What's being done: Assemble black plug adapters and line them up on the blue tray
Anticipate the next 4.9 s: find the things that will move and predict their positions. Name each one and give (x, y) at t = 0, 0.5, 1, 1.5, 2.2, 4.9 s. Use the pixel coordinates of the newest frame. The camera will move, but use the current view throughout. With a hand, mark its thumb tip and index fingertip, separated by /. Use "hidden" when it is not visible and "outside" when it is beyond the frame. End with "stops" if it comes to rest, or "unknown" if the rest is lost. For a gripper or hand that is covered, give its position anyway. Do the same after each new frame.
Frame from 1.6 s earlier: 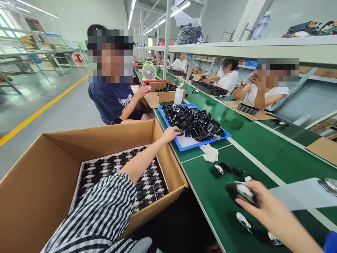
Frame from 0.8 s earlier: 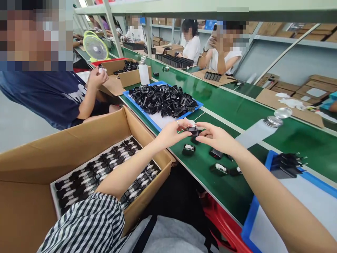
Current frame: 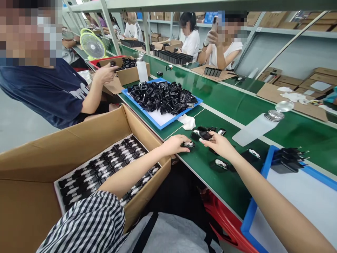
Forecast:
black adapter housing with white insert: (187, 145) (187, 144) (185, 148) (189, 145) (191, 140) (288, 173)
black pronged plug cap: (206, 136) (189, 142) (188, 145) (190, 143) (192, 139) (294, 172)
left hand: (190, 151)/(191, 142) (188, 149)/(189, 138) (188, 150)/(183, 149) (188, 147)/(190, 143) (184, 148)/(185, 144) (205, 207)/(205, 196)
right hand: (202, 141)/(202, 134) (192, 146)/(188, 140) (192, 147)/(190, 145) (193, 145)/(189, 145) (191, 147)/(192, 147) (270, 170)/(277, 171)

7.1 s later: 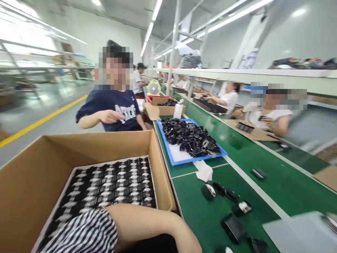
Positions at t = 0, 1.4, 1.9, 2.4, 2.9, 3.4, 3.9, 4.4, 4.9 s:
black adapter housing with white insert: (258, 174) hidden outside outside hidden (245, 229) (210, 203) (206, 206) (208, 208)

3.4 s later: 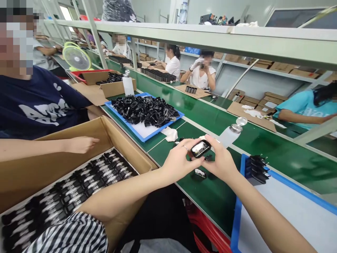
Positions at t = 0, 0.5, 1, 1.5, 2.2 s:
black adapter housing with white insert: (200, 149) (178, 149) (178, 156) (180, 157) (175, 156)
black pronged plug cap: hidden hidden hidden (143, 120) (184, 153)
left hand: (203, 160)/(203, 139) (183, 158)/(187, 142) (174, 156)/(176, 147) (146, 124)/(146, 119) (179, 162)/(178, 149)
right hand: (200, 153)/(202, 136) (188, 154)/(193, 141) (198, 152)/(205, 161) (196, 156)/(197, 163) (181, 155)/(180, 150)

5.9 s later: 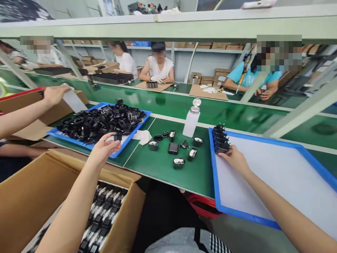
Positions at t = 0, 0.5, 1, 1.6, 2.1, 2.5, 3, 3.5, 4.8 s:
black adapter housing with white insert: (179, 163) (179, 163) (179, 163) (177, 163) (177, 163) (178, 159) (180, 162) (180, 161) (222, 159)
black pronged plug cap: (117, 137) (155, 148) (183, 151) (190, 146) (182, 153) (181, 152) (182, 159) (182, 160) (227, 158)
left hand: (119, 141)/(116, 133) (154, 147)/(152, 151) (177, 150)/(178, 155) (178, 168)/(177, 159) (182, 169)/(178, 155) (183, 162)/(180, 145) (178, 168)/(179, 157) (177, 169)/(177, 162) (159, 175)/(160, 165)
right hand: (219, 151)/(226, 149) (218, 151)/(224, 136) (182, 156)/(181, 152) (192, 146)/(186, 146) (181, 157)/(186, 157) (183, 157)/(182, 150) (181, 163)/(179, 159) (180, 167)/(178, 162) (219, 164)/(218, 158)

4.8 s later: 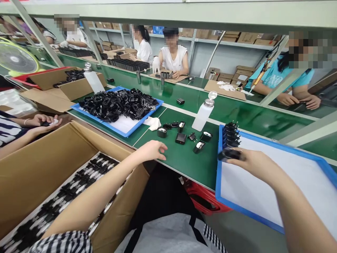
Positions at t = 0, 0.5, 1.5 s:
left hand: (165, 158)/(167, 150) (193, 148)/(191, 143) (204, 137)/(208, 133)
right hand: (226, 158)/(226, 153) (243, 155)/(243, 151) (236, 125)/(233, 125)

